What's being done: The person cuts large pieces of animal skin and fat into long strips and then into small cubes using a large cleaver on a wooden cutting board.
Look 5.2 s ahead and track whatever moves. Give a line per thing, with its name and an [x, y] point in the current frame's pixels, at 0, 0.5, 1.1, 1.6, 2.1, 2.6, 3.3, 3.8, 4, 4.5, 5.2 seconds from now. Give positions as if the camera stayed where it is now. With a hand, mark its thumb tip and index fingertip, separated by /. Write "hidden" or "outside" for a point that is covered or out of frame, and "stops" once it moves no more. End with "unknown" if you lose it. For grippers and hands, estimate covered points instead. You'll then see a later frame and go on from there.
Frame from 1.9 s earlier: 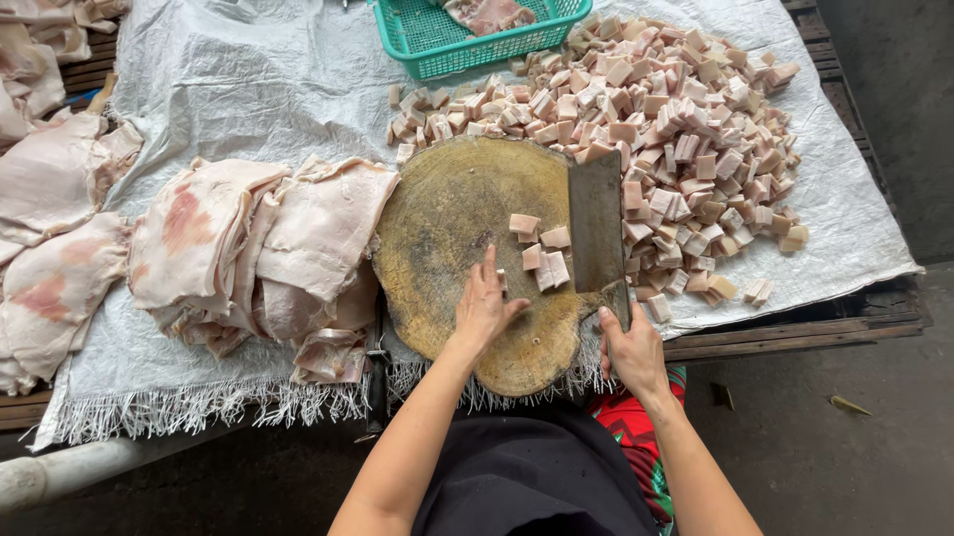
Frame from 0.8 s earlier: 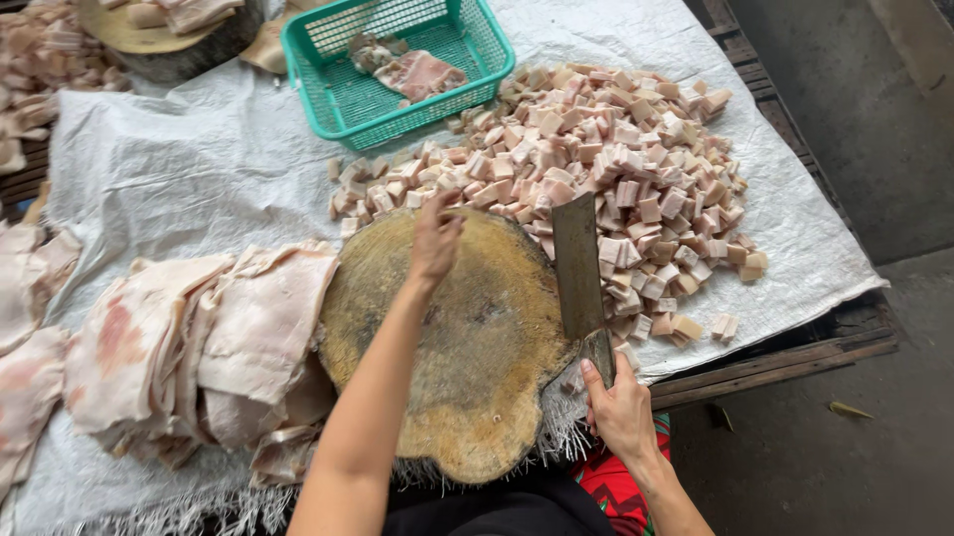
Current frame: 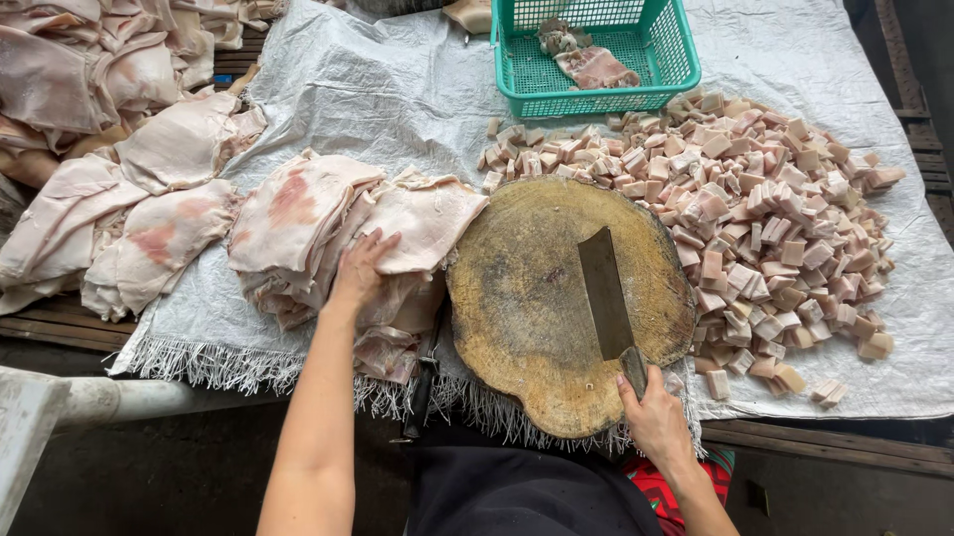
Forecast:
large metal cleaver: [610, 313] [618, 313] [666, 311] [668, 309] [679, 309] [674, 312] [685, 308] [680, 309] [684, 309] [611, 292] [622, 209]
sheet of pale skin: [422, 223] [420, 218] [539, 276] [518, 295] [534, 292] [528, 294] [555, 236] [567, 283] [559, 298] stops
left hand: [383, 267]/[396, 236] [386, 199]/[390, 188] [501, 222]/[483, 221] [598, 307]/[583, 263] [542, 237]/[544, 238] [570, 329]/[559, 277] [523, 210]/[525, 181] [506, 307]/[487, 279] [494, 315]/[475, 277] [505, 299]/[495, 279] [568, 268]/[554, 239]
right hand: [621, 379]/[636, 379] [625, 378]/[643, 374] [667, 380]/[686, 377] [666, 376]/[689, 373] [672, 373]/[688, 380] [667, 373]/[688, 379] [676, 374]/[694, 377] [674, 374]/[689, 377] [678, 375]/[690, 384] [614, 348]/[637, 345] [626, 293]/[642, 289]

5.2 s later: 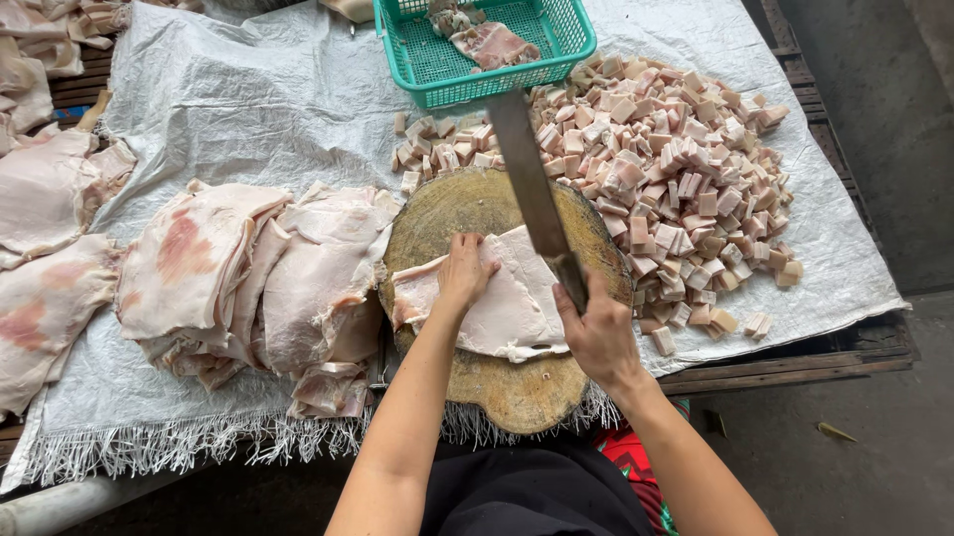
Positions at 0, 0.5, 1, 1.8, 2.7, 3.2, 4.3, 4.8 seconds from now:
large metal cleaver: [538, 205] [523, 254] [523, 236] [573, 250] [569, 288] [571, 288] [517, 278] [502, 222]
sheet of pale skin: [492, 298] [490, 302] [487, 299] [498, 312] [483, 312] [475, 293] [486, 309] [493, 323]
left hand: [499, 266]/[479, 239] [497, 263]/[487, 242] [469, 247]/[480, 240] [476, 298]/[487, 284] [452, 317]/[464, 299] [460, 264]/[444, 252] [476, 281]/[468, 264] [477, 292]/[493, 273]
right hand: [559, 291]/[573, 282] [546, 310]/[560, 306] [548, 294]/[563, 293] [582, 357]/[599, 343] [591, 375]/[605, 353] [596, 357]/[612, 348] [537, 335]/[558, 319] [526, 279]/[542, 279]

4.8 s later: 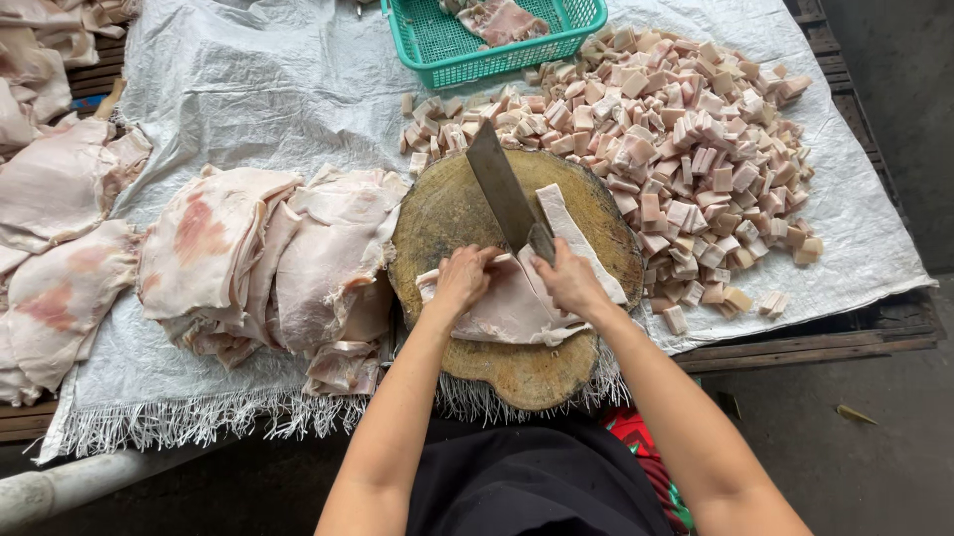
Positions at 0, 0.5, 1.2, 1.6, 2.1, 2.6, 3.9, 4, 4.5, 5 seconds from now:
large metal cleaver: [508, 199] [550, 311] [547, 289] [545, 269] [516, 277] [547, 189] [529, 282] [543, 258] [521, 284] [540, 269]
sheet of pale skin: [499, 302] [502, 316] [505, 323] [491, 289] [487, 292] [494, 286] [487, 317] [491, 317] [481, 334] [493, 290]
long flared skin strip: [577, 243] [577, 243] [577, 243] [577, 243] [577, 243] [577, 243] [577, 243] [577, 243] [577, 243] [596, 251]
pale skin strip: hidden hidden hidden hidden hidden hidden hidden hidden [529, 268] [555, 262]
left hand: [483, 271]/[500, 252] [482, 296]/[489, 279] [458, 310]/[473, 293] [460, 242]/[467, 231] [463, 251]/[461, 249] [470, 256]/[464, 247] [455, 302]/[472, 285] [450, 303]/[472, 286] [441, 319]/[460, 302] [466, 277]/[454, 252]
right hand: [532, 257]/[549, 257] [580, 384]/[597, 365] [575, 362]/[596, 353] [574, 339]/[592, 330] [546, 348]/[561, 341] [553, 321]/[577, 298] [568, 369]/[579, 348] [576, 370]/[588, 346] [549, 351]/[569, 341] [568, 343]/[586, 336]

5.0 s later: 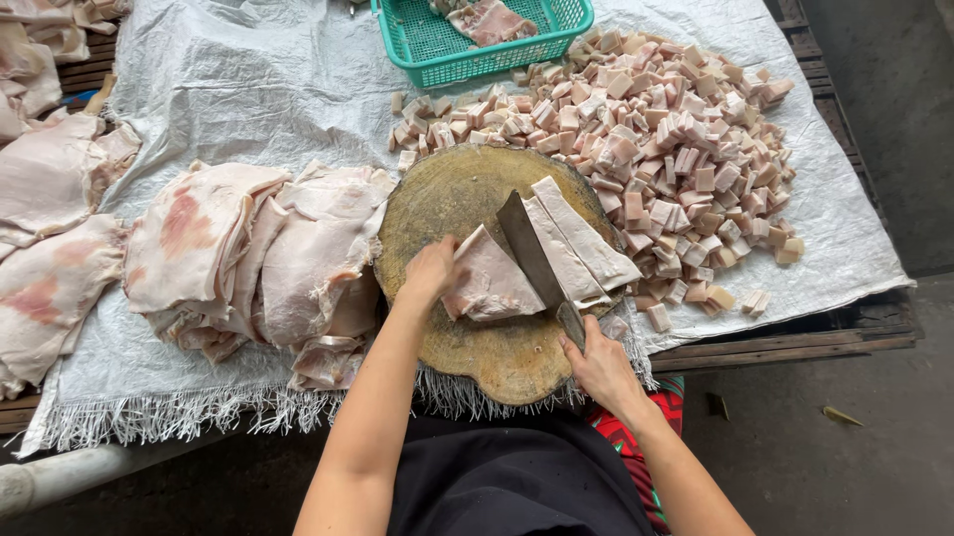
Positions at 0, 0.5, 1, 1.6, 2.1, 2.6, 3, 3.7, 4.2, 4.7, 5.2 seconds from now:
large metal cleaver: [537, 265] [502, 270] [558, 181] [480, 217] [521, 220] [516, 272] [524, 262] [482, 183] [471, 252] [490, 222] [498, 283]
sheet of pale skin: [489, 280] [479, 278] [483, 273] [479, 276] [479, 282] [473, 289] [474, 274] [463, 275] [468, 285] [455, 294] [455, 284]
left hand: [465, 274]/[454, 249] [455, 261]/[451, 247] [460, 264]/[458, 250] [466, 263]/[476, 242] [464, 286]/[465, 269] [439, 280]/[461, 266] [450, 254]/[441, 247] [424, 254]/[426, 249] [456, 291]/[466, 265] [444, 291]/[446, 277] [437, 269]/[424, 250]
right hand: [564, 337]/[582, 331] [529, 332]/[549, 325] [543, 314]/[564, 295] [510, 277]/[527, 270] [558, 309]/[573, 306] [544, 340]/[563, 329] [554, 345]/[565, 327] [526, 333]/[545, 301] [505, 312]/[522, 310] [540, 324]/[548, 312] [530, 348]/[545, 336]

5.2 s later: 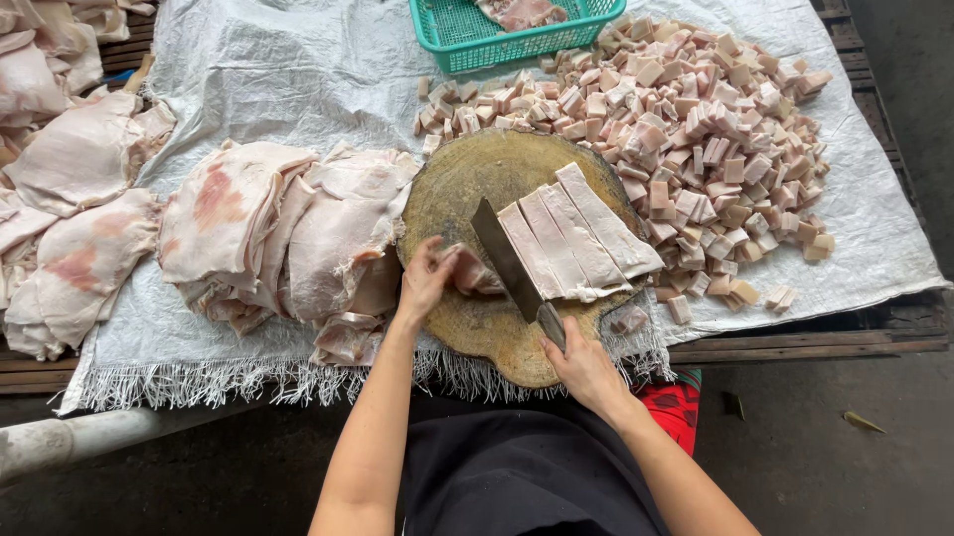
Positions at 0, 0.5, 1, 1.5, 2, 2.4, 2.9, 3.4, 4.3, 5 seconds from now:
large metal cleaver: [513, 272] [519, 277] [492, 304] [443, 248] [463, 265] [589, 253] [614, 254] [662, 273] [603, 286] [624, 280]
sheet of pale skin: [471, 271] [477, 260] [462, 267] [461, 265] [475, 255] [479, 264] [494, 280] [467, 250] [426, 258] [425, 257]
long flared skin strip: [607, 222] [607, 222] [607, 222] [607, 222] [607, 222] [615, 231] [618, 221] [604, 221] [561, 246] [534, 268]
pale skin strip: [581, 237] [581, 237] [581, 237] [581, 237] [581, 237] [591, 238] [604, 239] [592, 241] [546, 281] [535, 278]
pale skin strip: [555, 244] [555, 244] [555, 244] [555, 244] [555, 244] [555, 244] [568, 245] [561, 258] [499, 256] [476, 265]
pale skin strip: [531, 253] [531, 253] [531, 253] [531, 253] [531, 253] [531, 253] [545, 249] [539, 269] [476, 248] [454, 241]
short skin strip: hidden hidden [503, 261] [503, 261] [503, 261] [503, 261] [518, 258] [488, 238] [447, 249] [446, 245]
left hand: [452, 257]/[440, 239] [471, 267]/[461, 261] [452, 272]/[446, 271] [450, 282]/[446, 280] [406, 304]/[400, 299] [460, 250]/[458, 233] [516, 235]/[492, 221] [555, 227]/[556, 225] [509, 286]/[495, 282] [480, 271]/[471, 235]
right hand: [544, 339]/[559, 327] [548, 348]/[559, 341] [531, 374]/[545, 366] [479, 311]/[491, 308] [497, 327]/[511, 320] [611, 340]/[627, 323] [637, 322]/[654, 309] [678, 328]/[696, 314] [637, 364]/[649, 355] [637, 358]/[658, 350]

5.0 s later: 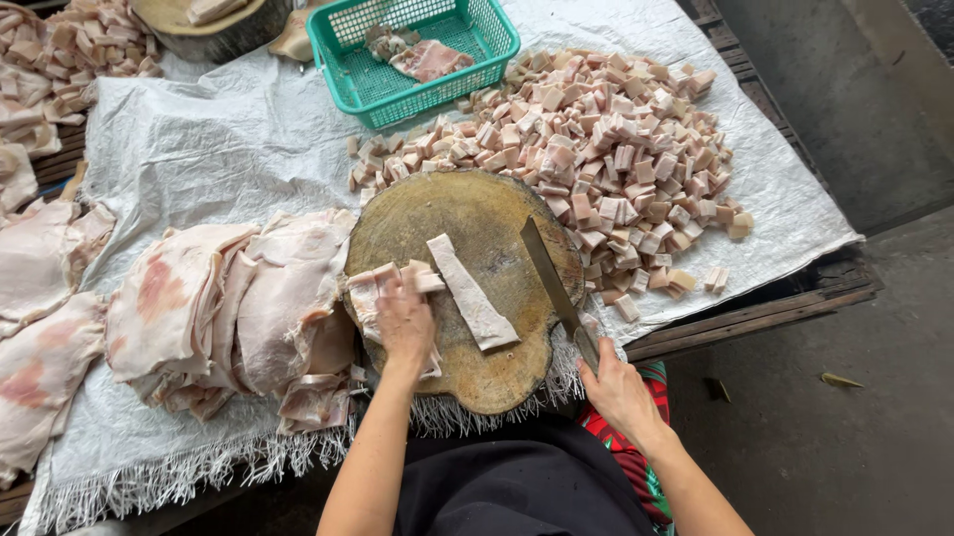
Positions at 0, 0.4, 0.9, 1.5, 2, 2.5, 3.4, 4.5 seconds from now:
large metal cleaver: [556, 289] [562, 289] [571, 286] [591, 280] [554, 268] [521, 264] [524, 256] [510, 214]
long flared skin strip: [471, 293] [471, 293] [479, 286] [512, 264] [489, 293] [484, 295] [478, 298] [488, 287]
pale skin strip: [415, 301] [404, 308] [393, 299] stops
pale skin strip: [392, 282] [382, 281] [368, 311] stops
short skin strip: [386, 287] [372, 293] [355, 300] stops
left hand: [425, 305]/[411, 273] [386, 297]/[343, 258] [501, 306]/[475, 307] [507, 273]/[501, 228] [452, 310]/[442, 300] [444, 314]/[437, 310] [452, 306]/[447, 303] [470, 292]/[466, 289]
right hand: [581, 361]/[600, 349] [584, 356]/[604, 345] [581, 356]/[596, 351] [601, 348]/[618, 340] [579, 341]/[591, 331] [543, 322]/[564, 306] [557, 316]/[568, 314] [541, 308]/[554, 301]

